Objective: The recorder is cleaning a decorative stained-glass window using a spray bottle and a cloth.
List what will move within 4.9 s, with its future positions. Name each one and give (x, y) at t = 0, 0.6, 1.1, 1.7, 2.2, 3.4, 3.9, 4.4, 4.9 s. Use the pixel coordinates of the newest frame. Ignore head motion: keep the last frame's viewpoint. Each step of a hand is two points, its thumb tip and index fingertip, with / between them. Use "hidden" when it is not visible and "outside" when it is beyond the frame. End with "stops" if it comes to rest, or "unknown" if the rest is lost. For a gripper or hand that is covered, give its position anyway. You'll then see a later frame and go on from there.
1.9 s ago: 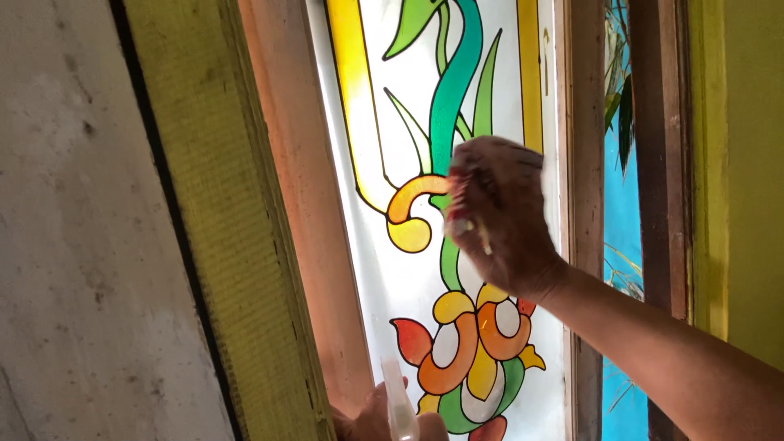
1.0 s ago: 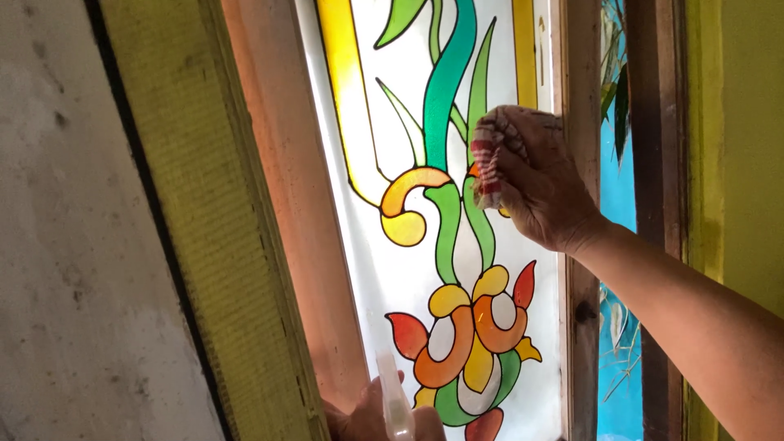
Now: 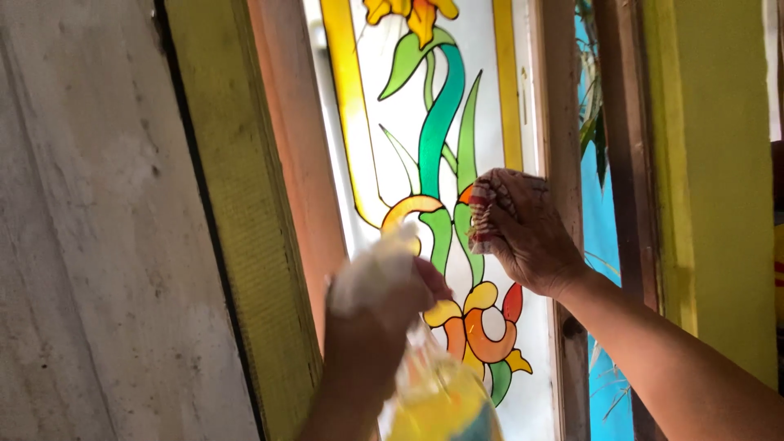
clear spray bottle with yellow liquid: (429, 380) (388, 345) (388, 347) (385, 348) (354, 349) (360, 335) (369, 339) (369, 342) (376, 340)
red and white checked cloth: (488, 208) (497, 210) (493, 209) (399, 142) (489, 134) (489, 180) (406, 217) (488, 159) (397, 171)
left hand: (418, 276)/(424, 244) (378, 242)/(384, 232) (375, 249)/(380, 233) (373, 252)/(384, 228) (351, 244)/(363, 229) (354, 233)/(362, 232) (363, 240)/(376, 234) (368, 237)/(375, 238) (369, 249)/(380, 233)
right hand: (473, 236)/(476, 210) (488, 231)/(480, 200) (486, 231)/(477, 197) (366, 192)/(366, 170) (472, 151)/(472, 123) (472, 217)/(471, 171) (387, 272)/(375, 243) (474, 187)/(475, 145) (377, 213)/(370, 192)

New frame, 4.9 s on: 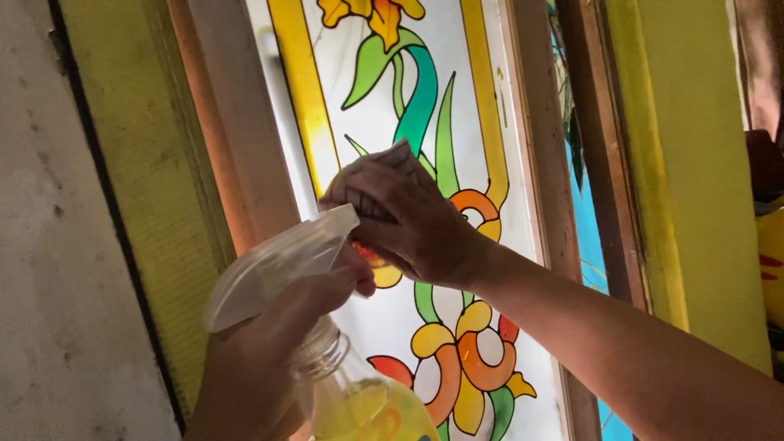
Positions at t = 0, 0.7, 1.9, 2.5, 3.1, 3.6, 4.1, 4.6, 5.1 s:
clear spray bottle with yellow liquid: (348, 390) (307, 387) (246, 392) (269, 427) (300, 410) (288, 420) (303, 410) (314, 406) (314, 406)
red and white checked cloth: (368, 190) (475, 172) (393, 237) (486, 195) (409, 262) (466, 177) (395, 217) (417, 150) (390, 190)
left hand: (335, 282)/(350, 261) (277, 281)/(300, 277) (183, 299)/(223, 290) (244, 299)/(279, 288) (266, 286)/(301, 275) (261, 299)/(296, 275) (301, 290)/(310, 253) (303, 272)/(311, 260) (297, 279)/(319, 260)
right hand: (349, 237)/(337, 215) (453, 201)/(445, 165) (387, 268)/(379, 236) (468, 211)/(463, 198) (405, 312)/(383, 284) (446, 194)/(438, 170) (388, 274)/(364, 236) (389, 176)/(405, 172) (370, 242)/(367, 211)

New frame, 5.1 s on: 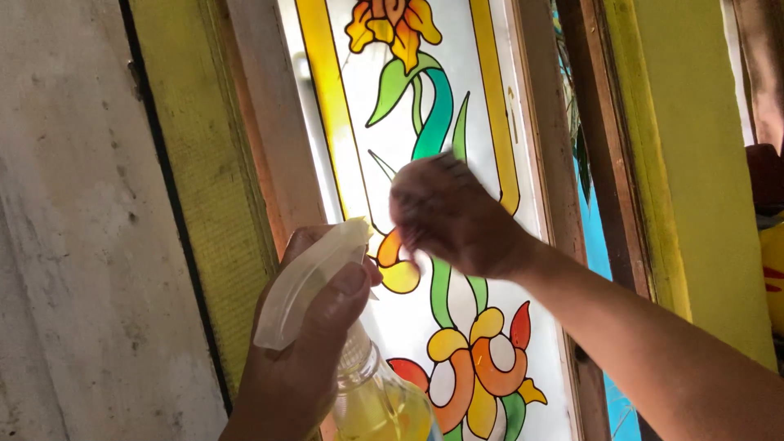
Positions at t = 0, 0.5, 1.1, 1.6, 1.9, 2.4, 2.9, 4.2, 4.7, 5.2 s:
clear spray bottle with yellow liquid: (370, 392) (378, 389) (375, 384) (381, 394) (381, 393) (381, 397) (384, 398) (395, 401) (390, 404) (396, 394)
red and white checked cloth: (423, 196) (453, 132) (458, 179) (487, 292) (448, 234) (480, 341) (493, 282) (505, 272) (507, 306) (480, 293)
left hand: (354, 274)/(366, 259) (362, 272)/(367, 256) (356, 273)/(368, 257) (370, 269)/(378, 263) (375, 268)/(381, 267) (378, 271)/(381, 268) (380, 274)/(383, 270) (394, 280)/(397, 277) (392, 281)/(393, 278) (398, 276)/(402, 279)
right hand: (403, 245)/(401, 215) (427, 153)/(430, 147) (428, 226)/(438, 199) (472, 295)/(472, 279) (430, 266)/(424, 237) (471, 386)/(461, 374) (479, 313)/(475, 280) (500, 298)/(495, 261) (499, 333)/(490, 296) (472, 318)/(462, 291)

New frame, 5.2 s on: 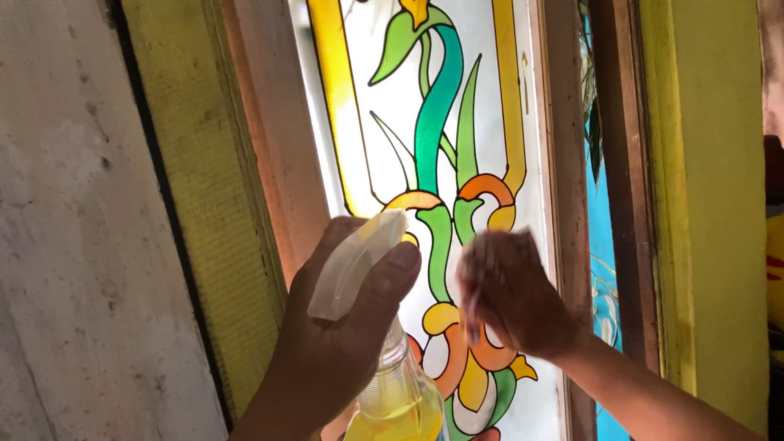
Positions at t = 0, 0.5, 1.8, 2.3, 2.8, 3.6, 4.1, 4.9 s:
clear spray bottle with yellow liquid: (394, 382) (423, 380) (412, 389) (417, 384) (418, 389) (412, 389) (411, 396) (414, 388)
red and white checked cloth: (481, 272) (525, 267) (490, 290) (460, 240) (514, 218) (513, 211) (518, 323) (487, 315)
left hand: (402, 252)/(405, 254) (415, 227)/(429, 287) (422, 242)/(432, 297) (419, 243)/(431, 297) (420, 247)/(433, 299) (421, 246)/(432, 297) (424, 247)/(432, 300) (423, 249)/(437, 292)
right hand: (471, 297)/(462, 269) (515, 287)/(513, 250) (467, 320)/(469, 299) (447, 248)/(451, 252) (486, 241)/(492, 218) (497, 218)/(506, 190) (494, 346)/(502, 300) (466, 336)/(481, 345)

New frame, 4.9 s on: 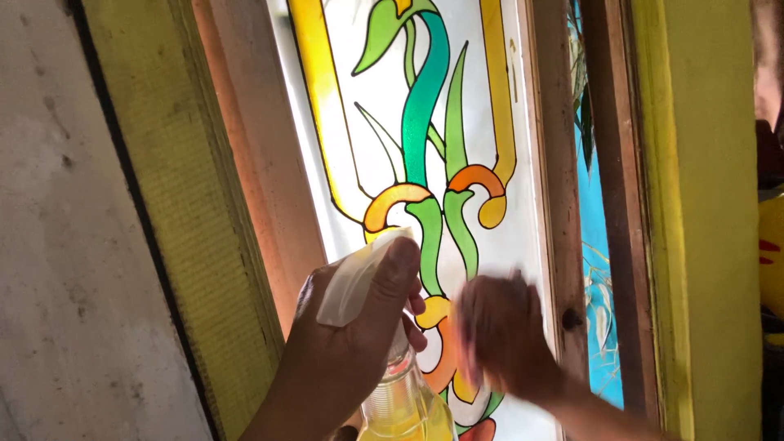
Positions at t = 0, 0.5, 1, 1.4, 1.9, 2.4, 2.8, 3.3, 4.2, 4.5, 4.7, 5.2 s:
clear spray bottle with yellow liquid: (399, 392) (404, 396) (406, 396) (410, 399) (409, 401) (409, 406) (410, 409) (412, 406) (409, 399) (414, 408) (411, 412) (420, 408)
red and white checked cloth: (480, 312) (488, 215) (450, 336) (438, 178) (436, 310) (507, 217) (509, 286) (512, 251) (437, 228) (464, 252) (482, 186) (391, 216)
left hand: (407, 248)/(424, 292) (413, 244)/(424, 299) (411, 249)/(422, 304) (415, 245)/(429, 298) (418, 249)/(428, 310) (423, 251)/(432, 305) (427, 256)/(438, 289) (430, 258)/(443, 295) (409, 252)/(430, 309) (423, 254)/(434, 315) (422, 252)/(434, 309) (427, 251)/(444, 298)
right hand: (459, 333)/(474, 343) (467, 214)/(479, 234) (447, 370)/(434, 350) (420, 205)/(415, 192) (417, 343)/(394, 309) (485, 239)/(489, 207) (490, 312)/(500, 261) (495, 270)/(496, 243) (421, 268)/(426, 245) (451, 293)/(441, 282) (457, 216)/(455, 199) (380, 263)/(382, 239)

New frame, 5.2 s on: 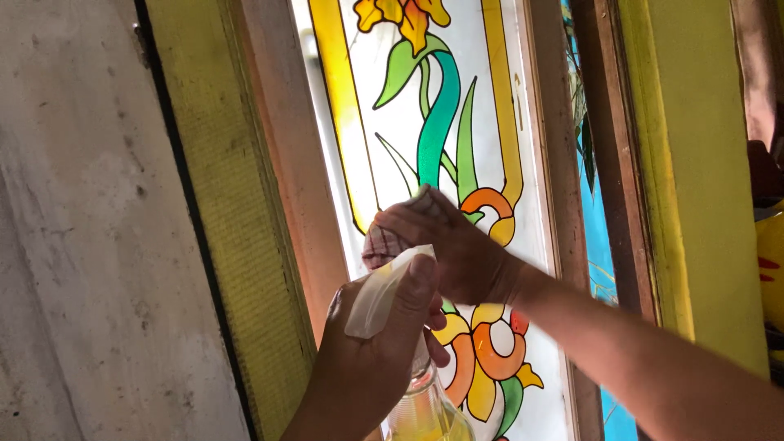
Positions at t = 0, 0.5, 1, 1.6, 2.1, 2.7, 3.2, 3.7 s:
clear spray bottle with yellow liquid: (421, 404) (422, 392) (424, 396) (422, 395) (414, 398) (393, 427) (397, 429) (390, 428)
red and white checked cloth: (392, 233) (470, 156) (439, 190) (444, 255) (506, 282) (496, 346) (444, 417) (509, 393)
left hand: (424, 261)/(441, 306) (428, 255)/(438, 305) (433, 256)/(450, 295) (416, 256)/(435, 307) (404, 262)/(419, 306) (392, 294)/(391, 319) (396, 299)/(387, 331) (404, 299)/(380, 314)
right hand: (382, 275)/(384, 254) (452, 176)/(453, 139) (411, 235)/(419, 213) (408, 299)/(410, 262) (487, 296)/(487, 291) (473, 363)/(473, 357) (435, 419)/(435, 423) (495, 385)/(497, 392)

